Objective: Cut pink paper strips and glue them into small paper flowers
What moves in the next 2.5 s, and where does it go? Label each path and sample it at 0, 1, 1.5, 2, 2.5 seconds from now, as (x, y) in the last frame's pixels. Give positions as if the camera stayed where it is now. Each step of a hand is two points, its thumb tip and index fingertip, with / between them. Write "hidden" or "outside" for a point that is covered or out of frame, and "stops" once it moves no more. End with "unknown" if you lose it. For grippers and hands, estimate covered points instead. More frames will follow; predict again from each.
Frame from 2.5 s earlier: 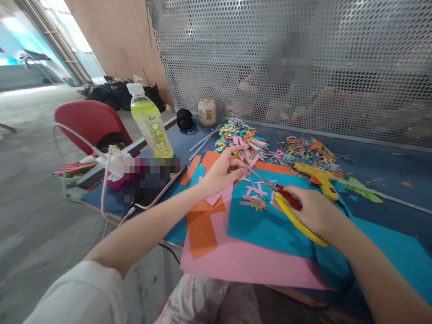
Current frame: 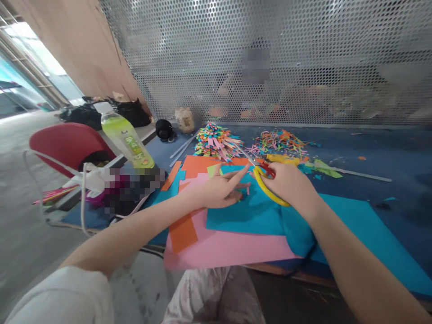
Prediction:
scissors with yellow and red handles: (262, 173) (266, 168) (285, 156) (285, 158) (285, 160)
left hand: (239, 195)/(251, 165) (232, 182)/(244, 177) (243, 150)/(247, 146) (251, 168)/(247, 159) (248, 168)/(245, 168)
right hand: (257, 172)/(266, 177) (262, 167)/(271, 174) (280, 153)/(285, 166) (278, 156)/(286, 169) (280, 158)/(287, 169)

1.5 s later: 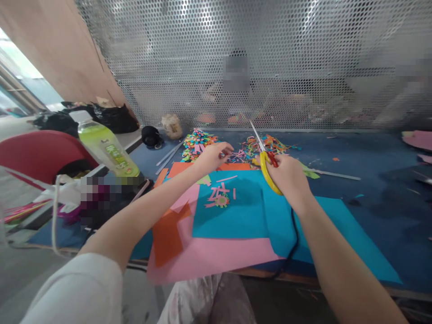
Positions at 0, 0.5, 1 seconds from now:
left hand: (228, 156)/(233, 152) (237, 173)/(233, 164) (235, 172)/(232, 173)

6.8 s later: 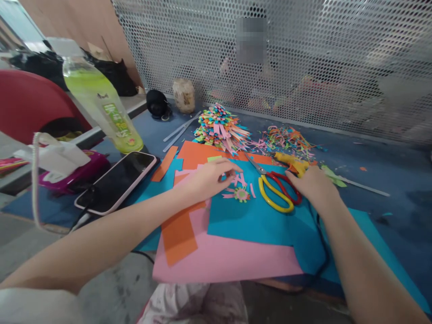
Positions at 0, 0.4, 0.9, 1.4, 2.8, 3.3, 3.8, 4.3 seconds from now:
yellow hot glue gun: (302, 160) (305, 157) (307, 148) hidden (300, 145) (307, 142) (345, 131) (336, 140)
left hand: (232, 176)/(241, 174) (233, 169)/(234, 168) (232, 169)/(233, 169) (235, 174)/(239, 171) (283, 140)/(280, 138) (278, 135)/(278, 136) (278, 139)/(282, 139) (264, 142)/(266, 141)

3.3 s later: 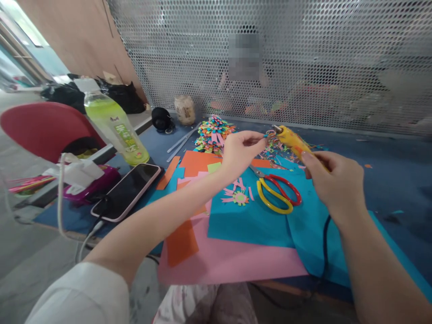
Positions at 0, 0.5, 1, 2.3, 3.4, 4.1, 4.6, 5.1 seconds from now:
yellow hot glue gun: (296, 144) (333, 130) (332, 140) (269, 154) (259, 158) (262, 156) (294, 160) (304, 168)
left hand: (268, 140)/(268, 141) (273, 143)/(277, 143) (260, 147)/(262, 146) (221, 160)/(220, 156) stops
right hand: (303, 154)/(303, 166) (331, 145)/(330, 151) (319, 149)/(328, 153) (271, 175)/(282, 158) (265, 174)/(275, 164) (268, 174)/(277, 163) (293, 168)/(310, 169) (299, 166)/(315, 165)

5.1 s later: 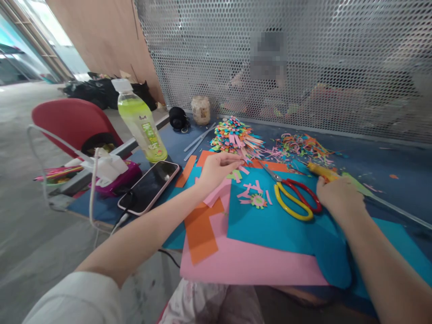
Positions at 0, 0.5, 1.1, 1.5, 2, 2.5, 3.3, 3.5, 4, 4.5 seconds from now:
small green and pink paper flower: (257, 201) (257, 201) (257, 201) (260, 201) (258, 191) (264, 190) stops
small pink paper petal: (244, 170) (245, 172) (248, 175) (248, 175) (249, 175) (255, 183) (258, 184) (258, 185) stops
left hand: (245, 163)/(243, 159) (246, 165)/(245, 161) (246, 172)/(247, 164) (246, 176)/(249, 165) (248, 176)/(249, 166) (254, 182)/(255, 172) (257, 182)/(258, 172) (258, 183)/(260, 173) (259, 188)/(262, 173) (257, 188)/(261, 171)
right hand: (319, 172)/(335, 172) (288, 175)/(293, 172) (259, 208)/(260, 195) (261, 203)/(263, 196) (264, 196)/(269, 186) (269, 190)/(278, 179) stops

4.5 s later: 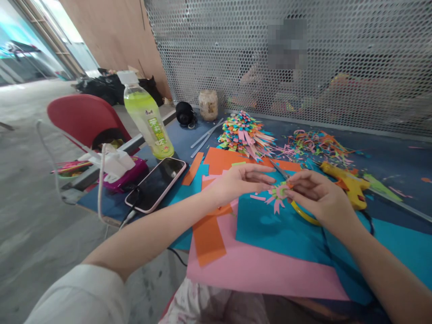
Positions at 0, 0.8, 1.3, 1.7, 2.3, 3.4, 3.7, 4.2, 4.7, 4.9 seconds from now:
yellow hot glue gun: (350, 184) (350, 184) (350, 184) (350, 184) (350, 184) (350, 184) (350, 184) (350, 184) (347, 178) (349, 175)
small green and pink paper flower: (279, 193) (280, 193) (280, 192) (280, 192) (282, 191) (288, 187) (283, 197) (279, 197) (274, 179) (271, 178)
left hand: (271, 190)/(275, 172) (273, 186)/(274, 172) (272, 187)/(275, 175) (272, 187)/(276, 175) (275, 192)/(280, 176) (263, 162)/(269, 160) (273, 182)/(271, 169) (275, 192)/(277, 183) (269, 179)/(263, 174) (267, 176)/(261, 173)
right hand: (283, 193)/(291, 184) (285, 193)/(293, 184) (286, 191)/(294, 184) (285, 193)/(294, 183) (285, 191)/(292, 184) (291, 190)/(294, 185) (292, 197)/(290, 198) (298, 191)/(291, 191) (326, 176)/(347, 188) (337, 175)/(352, 187)

